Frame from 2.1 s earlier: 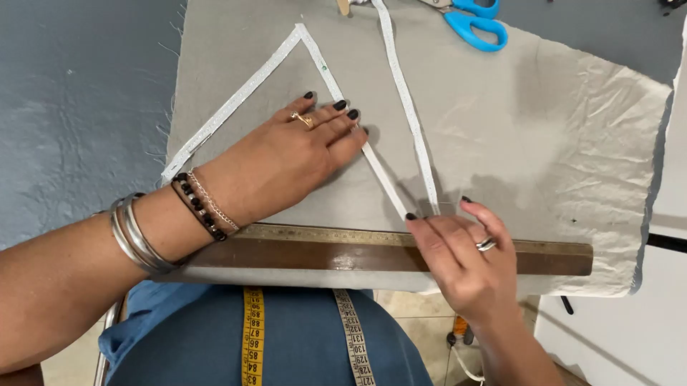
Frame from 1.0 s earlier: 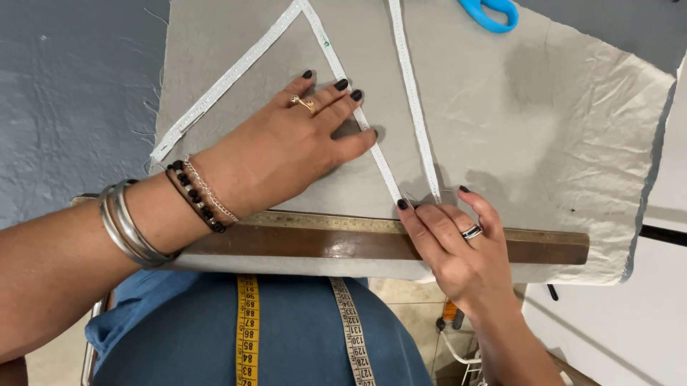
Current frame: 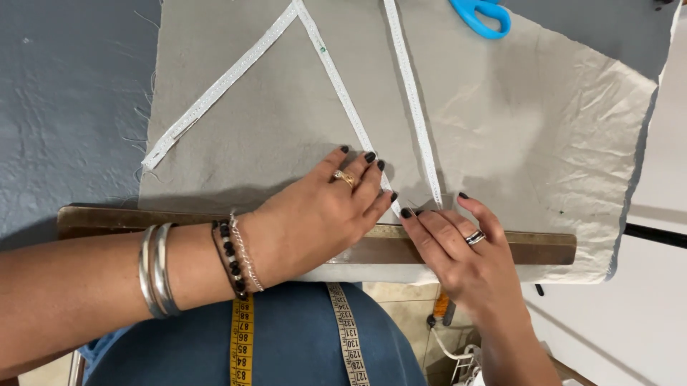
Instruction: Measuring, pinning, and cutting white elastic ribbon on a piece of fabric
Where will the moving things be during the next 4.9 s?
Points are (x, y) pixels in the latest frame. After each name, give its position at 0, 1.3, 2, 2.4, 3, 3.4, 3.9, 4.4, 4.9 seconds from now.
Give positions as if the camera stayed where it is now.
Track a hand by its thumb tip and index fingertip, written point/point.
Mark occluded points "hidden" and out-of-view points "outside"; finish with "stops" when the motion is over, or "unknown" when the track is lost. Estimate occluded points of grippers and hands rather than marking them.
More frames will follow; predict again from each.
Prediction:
white elastic ribbon: (383, 182) (376, 178) (377, 175) (371, 159) stops
left hand: (355, 222)/(390, 196) (349, 201)/(369, 185) (349, 203)/(348, 204) (347, 202)/(353, 199) (345, 198)/(362, 192) (347, 199)/(371, 188) (348, 202)/(368, 190) (346, 197)/(371, 185) (341, 199)/(377, 183)
right hand: (429, 225)/(408, 216) (399, 208)/(393, 199) (397, 209)/(390, 197) (394, 202)/(387, 189) (397, 202)/(393, 188) (394, 198)/(393, 189) (398, 199)/(397, 189) (399, 203)/(395, 192) (398, 197)/(394, 188)

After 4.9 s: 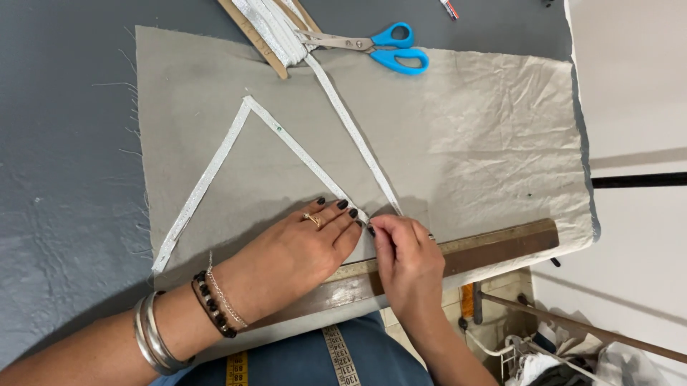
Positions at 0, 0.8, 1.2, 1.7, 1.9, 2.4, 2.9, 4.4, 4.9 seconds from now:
white elastic ribbon: (350, 204) (353, 207) (356, 211) (360, 214) (363, 216) (360, 214) (351, 209) stops
left hand: (333, 246)/(359, 224) (346, 240)/(359, 228) (342, 242)/(363, 225) (338, 250)/(370, 229) (335, 250)/(363, 228) (341, 243)/(361, 226) (347, 246)/(362, 229) (337, 241)/(360, 223) (337, 241)/(358, 226)
right hand: (380, 230)/(375, 223) (378, 250)/(382, 232) (392, 254)/(390, 250) (398, 269)/(395, 252) (440, 249)/(443, 231) (381, 243)/(383, 233) (381, 239)/(384, 233) (373, 234)/(372, 226) (371, 230)/(369, 225)

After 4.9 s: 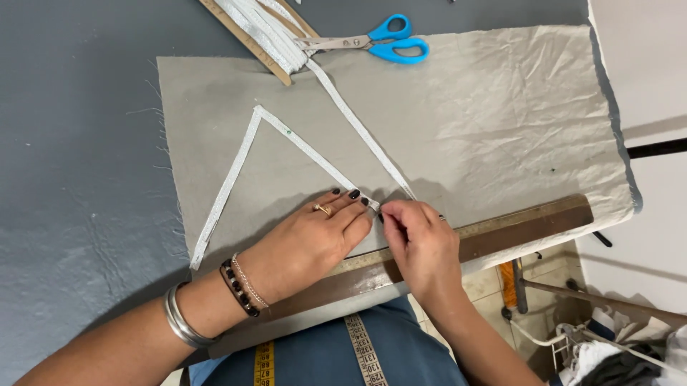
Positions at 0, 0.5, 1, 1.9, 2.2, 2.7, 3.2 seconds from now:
blue-handled scissors: (368, 42) (368, 42) (368, 42) (368, 42) (368, 42) (349, 37) (399, 19)
cardboard spool of white ribbon: (260, 32) (260, 32) (260, 32) (260, 32) (260, 32) (260, 32) outside
left hand: (352, 228)/(370, 212) (355, 231)/(381, 209) (330, 238)/(396, 192) (221, 255)/(220, 209) (287, 161)/(263, 107) (208, 64)/(180, 34) (200, 57)/(187, 49)
right hand: (386, 217)/(384, 212) (400, 232)/(398, 223) outside/(670, 195) (443, 177)/(428, 156) (330, 189)/(314, 121) (334, 54)/(321, 28) (315, 21)/outside

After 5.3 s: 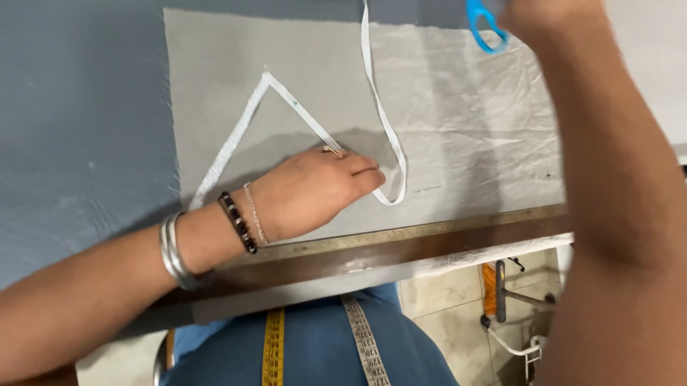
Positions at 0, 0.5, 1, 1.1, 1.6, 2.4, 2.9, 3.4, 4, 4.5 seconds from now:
white elastic ribbon: (380, 195) (362, 190) (362, 190) (362, 190) (405, 200) (380, 186) (392, 192) (351, 191) stops
blue-handled scissors: hidden hidden outside outside (458, 309) (443, 304) (426, 311) (528, 284) (464, 215) (82, 114)
grey-beige fabric piece: (408, 150) (408, 150) (408, 150) (408, 150) (408, 150) (408, 150) (408, 150) (408, 150) (408, 150) (375, 159)
left hand: (351, 188)/(371, 183) outside (193, 355)/(216, 330) (269, 281)/(291, 281) (364, 202)/(372, 218) (380, 199)/(361, 201) (396, 209)/(391, 217) (307, 225)/(308, 207) (175, 327)/(131, 322) (218, 336)/(223, 341)

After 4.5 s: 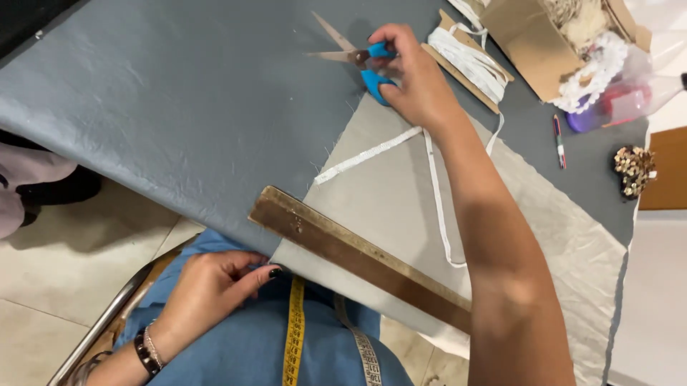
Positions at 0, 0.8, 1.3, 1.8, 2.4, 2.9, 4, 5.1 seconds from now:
white elastic ribbon: (442, 223) (442, 223) (442, 223) (442, 223) (427, 222) (427, 229) (428, 234) (436, 257)
blue-handled scissors: (361, 58) (354, 76) hidden hidden (457, 247) (486, 255) (466, 286) (465, 345)
grey-beige fabric piece: (456, 220) (459, 223) (442, 229) (430, 225) stops
left hand: (274, 271)/(268, 280) (266, 277)/(270, 271) (247, 282)/(248, 270) (266, 280)/(273, 277) (428, 299)/(429, 254) (425, 304)/(434, 256) (418, 306)/(427, 254) (451, 272)/(445, 282)
right hand: (388, 85)/(373, 43) (391, 82)/(362, 59) unknown

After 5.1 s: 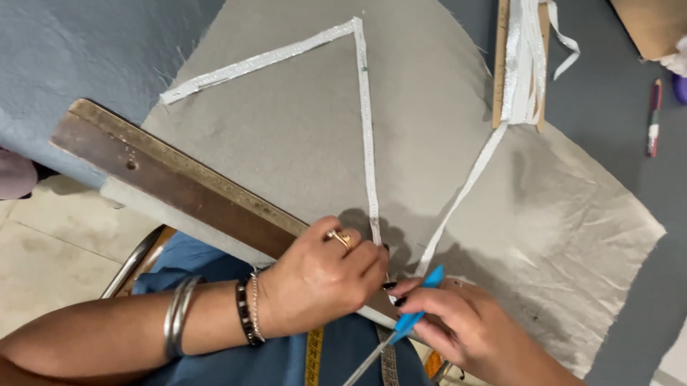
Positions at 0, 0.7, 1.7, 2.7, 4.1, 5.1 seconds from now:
white elastic ribbon: (375, 225) (369, 213) (373, 197) (378, 220) (368, 197) (363, 187)
blue-handled scissors: (393, 337) (462, 285) (450, 287) (451, 301) (440, 276) (444, 278)
left hand: (378, 249)/(371, 260) (375, 251)/(375, 250) (381, 243)/(379, 247) (372, 254)/(382, 254) (379, 248)/(377, 249) (377, 246)/(372, 248)
right hand: (411, 325)/(404, 310) (491, 310)/(472, 275) (478, 299)/(447, 294) (480, 323)/(446, 306) (463, 287)/(433, 282) (475, 294)/(445, 272)

